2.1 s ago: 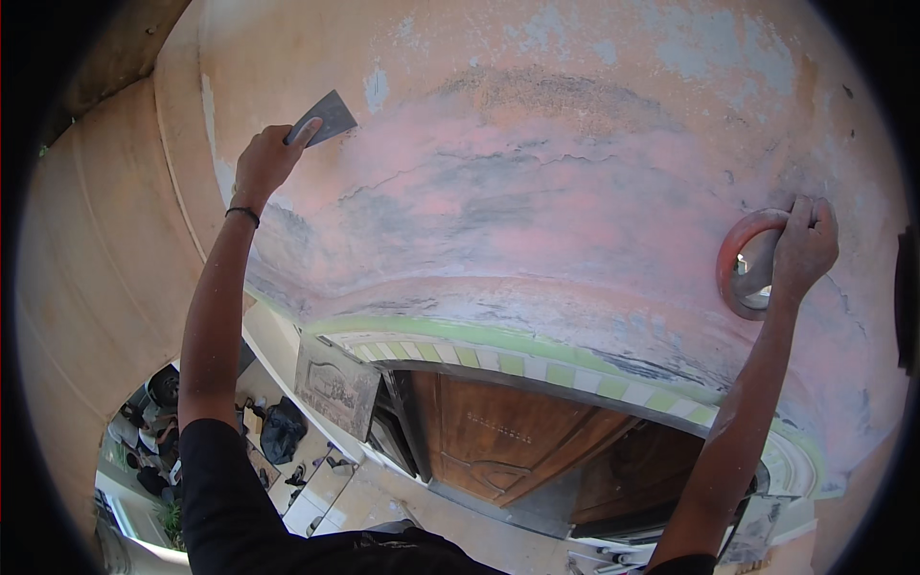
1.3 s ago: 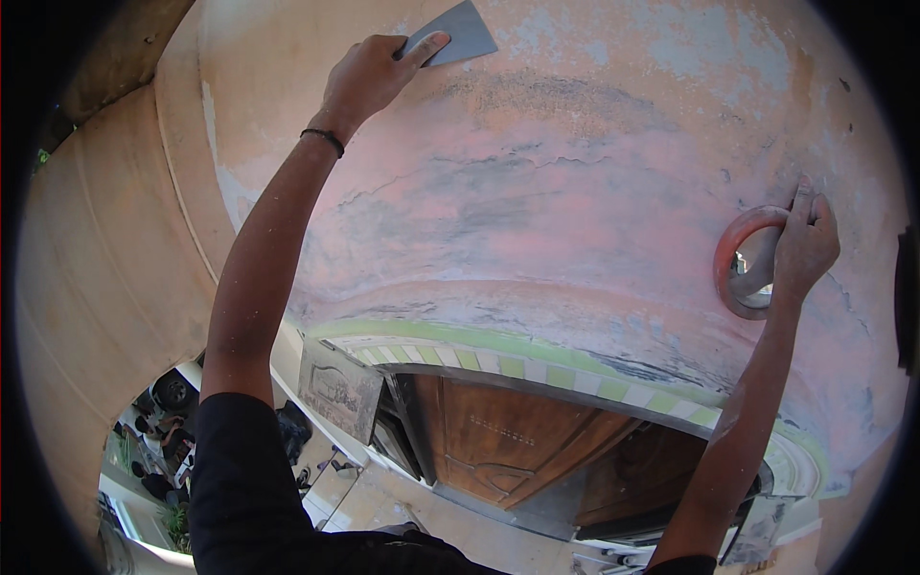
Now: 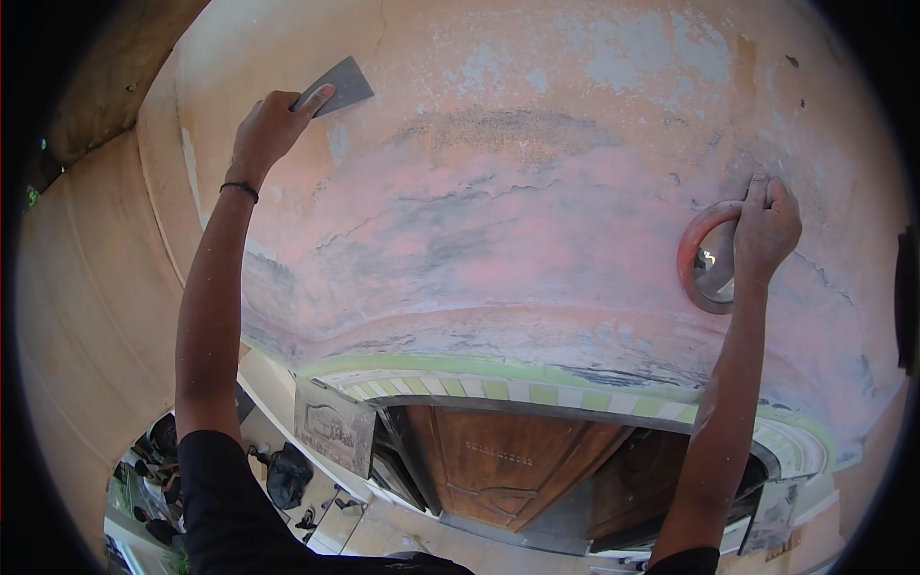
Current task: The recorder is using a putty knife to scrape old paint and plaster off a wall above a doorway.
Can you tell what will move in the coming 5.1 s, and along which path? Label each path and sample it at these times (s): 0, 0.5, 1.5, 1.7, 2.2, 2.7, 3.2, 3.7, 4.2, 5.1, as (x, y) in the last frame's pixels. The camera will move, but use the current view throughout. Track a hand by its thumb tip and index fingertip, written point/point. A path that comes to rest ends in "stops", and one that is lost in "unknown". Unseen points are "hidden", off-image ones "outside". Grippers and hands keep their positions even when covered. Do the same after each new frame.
metal putty knife with beige handle: (326, 92) (353, 85) (626, 83) (520, 149) (454, 268) (464, 281) (467, 282) (465, 285) (463, 284) (639, 211)
left hand: (350, 84)/(310, 119) (364, 84)/(322, 123) (618, 81)/(568, 79) (538, 155)/(483, 174) (438, 272)/(426, 290) (456, 280)/(434, 296) (464, 282)/(441, 298) (460, 283)/(441, 297) (454, 285)/(446, 289) (624, 230)/(634, 228)

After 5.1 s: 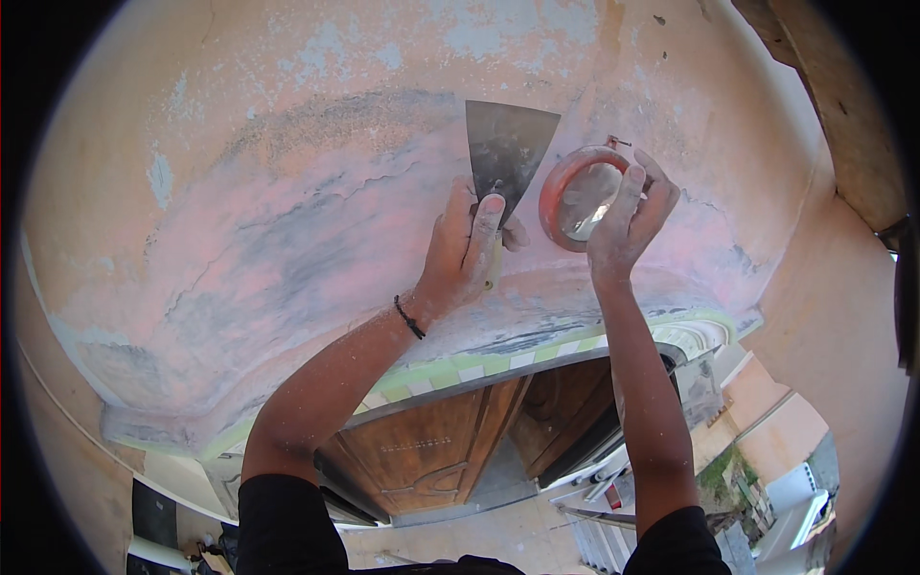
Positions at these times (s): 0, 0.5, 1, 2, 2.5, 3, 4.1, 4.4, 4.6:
metal putty knife with beige handle: (503, 175) (569, 171) (567, 174) (578, 8) (574, 52) (560, 94) (583, 45) (561, 91) (592, 8)
left hand: (493, 198)/(497, 192) (539, 234)/(521, 180) (545, 258)/(535, 237) (561, 294)/(552, 281) (554, 299)/(543, 287) (552, 300)/(543, 289) (555, 306)/(546, 292) (549, 303)/(539, 290) (563, 307)/(552, 292)
right hand: (627, 163)/(625, 157) (572, 176)/(556, 171) (556, 177)/(569, 143) (559, 30)/(564, 15) (555, 58)/(564, 29) (554, 87)/(563, 54) (580, 49)/(590, 23) (558, 86)/(569, 53) (575, 22)/(585, 3)

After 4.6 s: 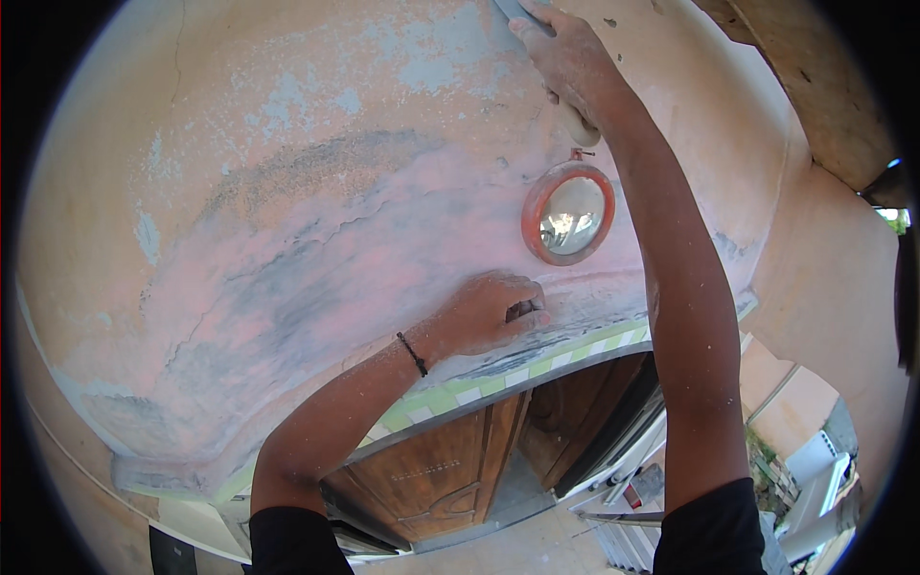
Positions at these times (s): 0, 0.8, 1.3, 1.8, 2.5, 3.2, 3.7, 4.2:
metal putty knife with beige handle: (532, 23) (507, 143) (518, 107) (510, 67) (522, 109) (402, 72) (406, 48) (399, 97)
left hand: (540, 321)/(529, 308) (532, 324)/(519, 313) (535, 327)/(520, 315) (540, 329)/(527, 317) (536, 328)/(522, 316) (550, 334)/(535, 315) (552, 348)/(544, 321) (527, 368)/(572, 320)
right hand: (516, 41)/(525, 19) (496, 137)/(506, 97) (509, 110)/(523, 71) (505, 83)/(517, 58) (516, 116)/(525, 82) (395, 93)/(392, 54) (380, 62)/(361, 41) (378, 107)/(358, 88)

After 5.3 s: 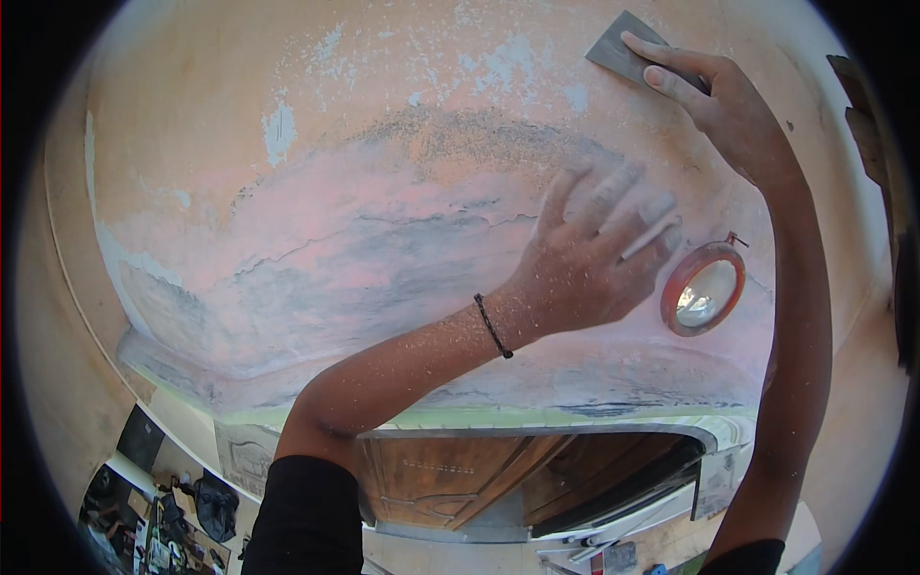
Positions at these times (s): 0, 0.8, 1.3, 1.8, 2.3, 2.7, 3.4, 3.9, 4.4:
metal putty knife with beige handle: (647, 60) (378, 22) (403, 54) (663, 118) (564, 78) (339, 32) (398, 5) (523, 45) (641, 111)
left hand: (638, 266)/(659, 235) (629, 258)/(640, 226) (621, 261)/(633, 229) (634, 258)/(648, 234) (623, 261)/(638, 234) (627, 276)/(639, 240) (642, 266)/(653, 238) (632, 263)/(642, 236) (625, 263)/(637, 239)
right hand: (636, 75)/(619, 44) (438, 21)/(441, 18) (444, 42)/(441, 33) (676, 134)/(665, 109) (574, 97)/(558, 64) (383, 38)/(392, 35) (543, 31)/(530, 9) (530, 56)/(510, 33) (649, 125)/(628, 99)

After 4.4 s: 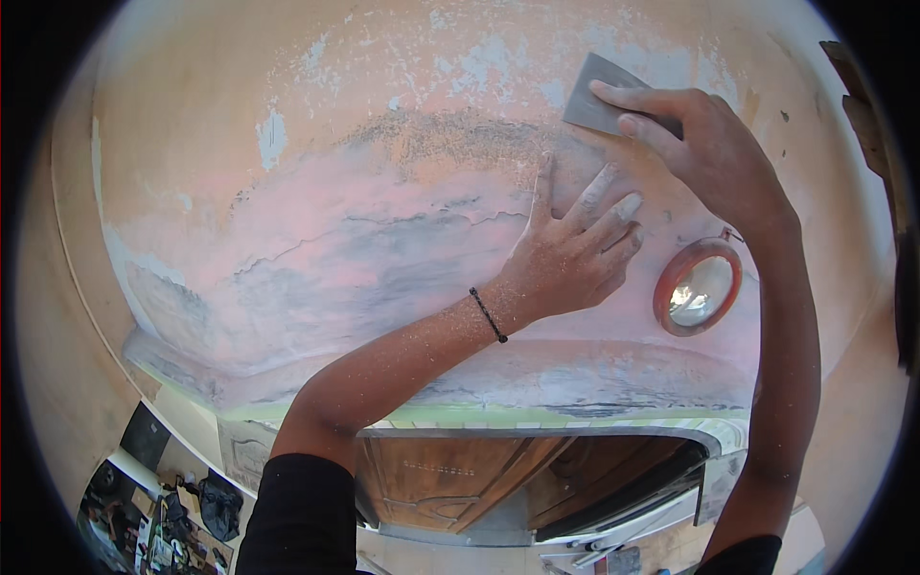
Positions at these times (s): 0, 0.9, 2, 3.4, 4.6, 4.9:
metal putty knife with beige handle: (625, 106) (771, 157) (799, 292) (803, 294) (785, 291) (804, 271)
left hand: (617, 262)/(629, 236) (616, 253)/(625, 237) (607, 243)/(616, 231) (627, 314)/(638, 303) (629, 319)/(635, 309) (633, 327)/(638, 315)
right hand: (632, 120)/(612, 96) (768, 173)/(764, 141) (794, 292)/(796, 273) (805, 272)/(801, 267) (794, 274)/(793, 267) (814, 254)/(812, 247)

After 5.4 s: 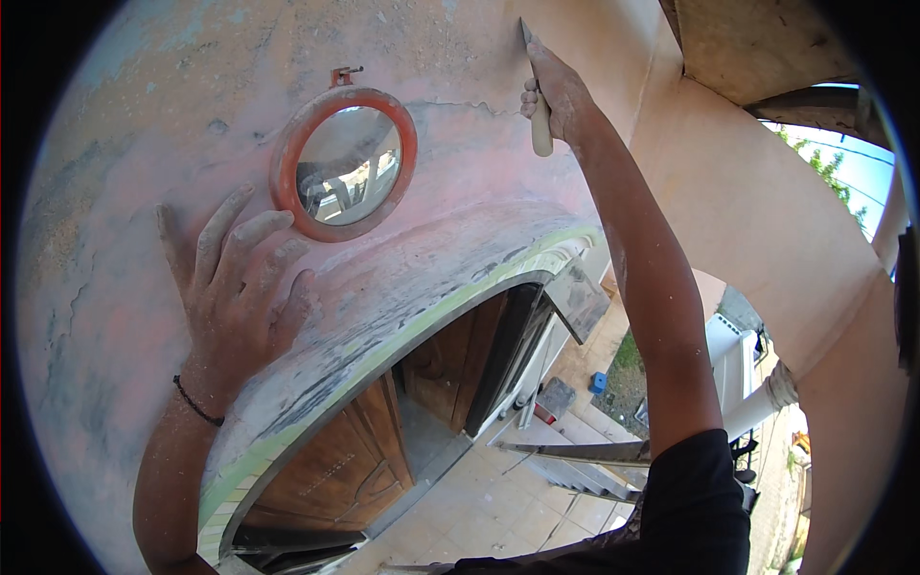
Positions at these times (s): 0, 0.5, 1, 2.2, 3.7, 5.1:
metal putty knife with beige handle: (535, 83) (521, 114) (529, 85) (469, 119) outside (425, 4)
left hand: (292, 271)/(286, 256) (288, 272)/(284, 257) (294, 272)/(284, 256) (316, 263)/(315, 216) (286, 30)/outside (364, 16)/(416, 5)
right hand: (529, 46)/(526, 47) (503, 76)/(505, 71) (512, 46)/(512, 50) (481, 95)/(489, 46) (420, 260)/(427, 220) (417, 315)/(415, 236)

